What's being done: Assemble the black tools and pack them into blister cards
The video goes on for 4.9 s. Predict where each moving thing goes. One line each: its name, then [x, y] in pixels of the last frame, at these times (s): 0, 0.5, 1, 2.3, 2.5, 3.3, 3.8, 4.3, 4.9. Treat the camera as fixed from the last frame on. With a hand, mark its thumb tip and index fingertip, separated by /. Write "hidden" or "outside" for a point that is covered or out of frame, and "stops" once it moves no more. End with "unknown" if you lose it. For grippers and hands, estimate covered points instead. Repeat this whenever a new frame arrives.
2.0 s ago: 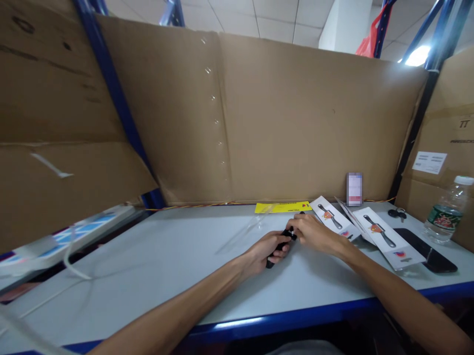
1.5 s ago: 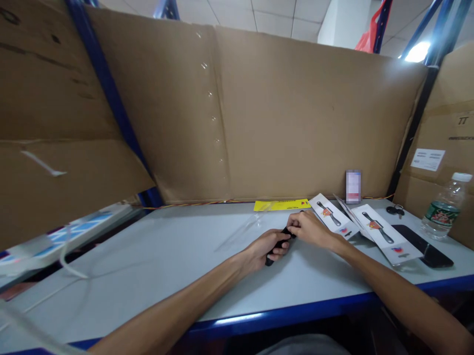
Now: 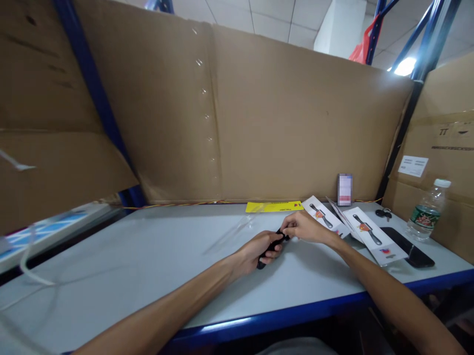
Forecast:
right hand: [286, 232]/[280, 235] [287, 232]/[282, 235] [289, 232]/[279, 238] [284, 230]/[283, 233] [284, 228]/[286, 232] [289, 237]/[282, 234] [287, 230]/[292, 238] [287, 236]/[286, 236] [280, 230]/[294, 240]

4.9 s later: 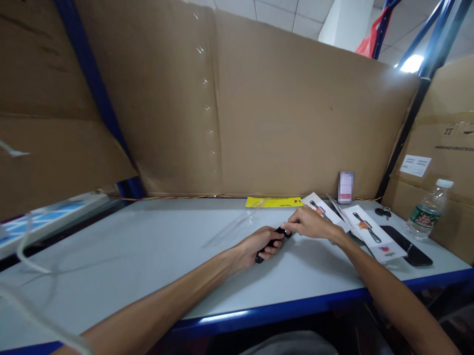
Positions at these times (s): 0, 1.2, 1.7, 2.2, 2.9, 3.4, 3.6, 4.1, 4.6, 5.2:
black spokeshave tool: [279, 235] [280, 233] [280, 235] [280, 234] [278, 210] [278, 211] [276, 211] [278, 212] [283, 210] [281, 208]
left hand: [287, 238]/[283, 236] [287, 239]/[280, 238] [286, 239]/[280, 238] [285, 239]/[279, 237] [284, 223]/[279, 224] [279, 220]/[281, 220] [282, 220]/[280, 222] [286, 215]/[283, 220] [286, 214]/[285, 228] [282, 217]/[275, 230]
right hand: [281, 225]/[295, 235] [284, 224]/[294, 233] [281, 225]/[292, 235] [279, 225]/[290, 234] [282, 217]/[284, 219] [282, 214]/[281, 217] [281, 212]/[279, 220] [297, 196]/[295, 209] [287, 202]/[289, 211] [283, 202]/[284, 214]

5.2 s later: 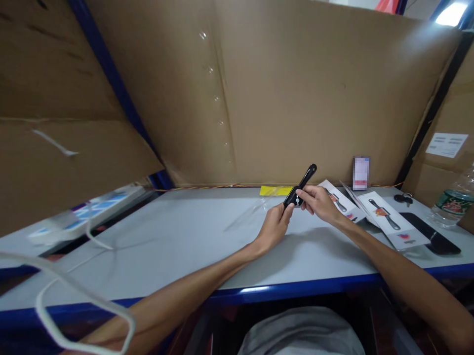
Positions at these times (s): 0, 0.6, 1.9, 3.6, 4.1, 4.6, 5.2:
black spokeshave tool: [293, 195] [294, 196] [295, 197] [288, 197] [290, 199] [291, 197] [306, 210]
left hand: [295, 203]/[289, 217] [294, 203]/[289, 217] [296, 207]/[290, 219] [295, 199]/[285, 213] [295, 199]/[287, 215] [294, 200]/[289, 213] [314, 222]/[301, 227]

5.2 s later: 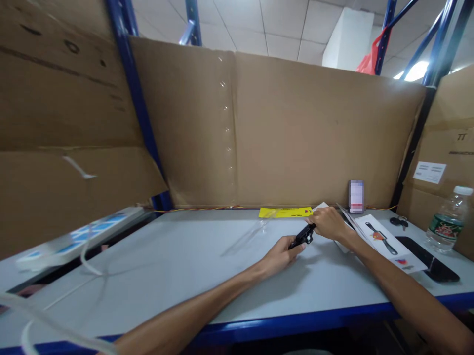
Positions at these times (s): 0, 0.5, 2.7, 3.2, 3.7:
black spokeshave tool: [304, 235] [319, 197] [281, 229] [277, 233] [244, 218]
clear plastic blister shell: [249, 238] [249, 238] [276, 240] [278, 229] [247, 215]
white printed backing card: [326, 214] [326, 214] [326, 214] [326, 214] [336, 222]
left hand: [312, 247]/[300, 252] [275, 203]/[271, 211] [277, 220]/[287, 224] unknown
right hand: [308, 222]/[312, 225] [310, 206]/[318, 216] unknown

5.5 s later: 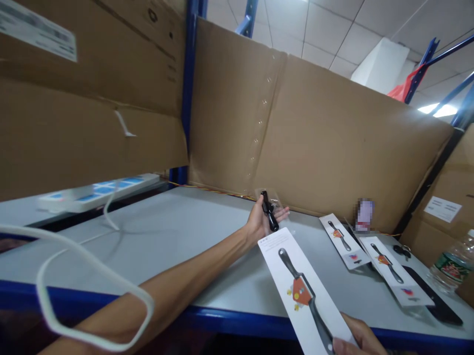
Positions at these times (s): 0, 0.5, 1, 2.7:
left hand: [263, 195]/[274, 201] [262, 195]/[274, 200] [265, 197]/[278, 204] [273, 211]/[270, 215]

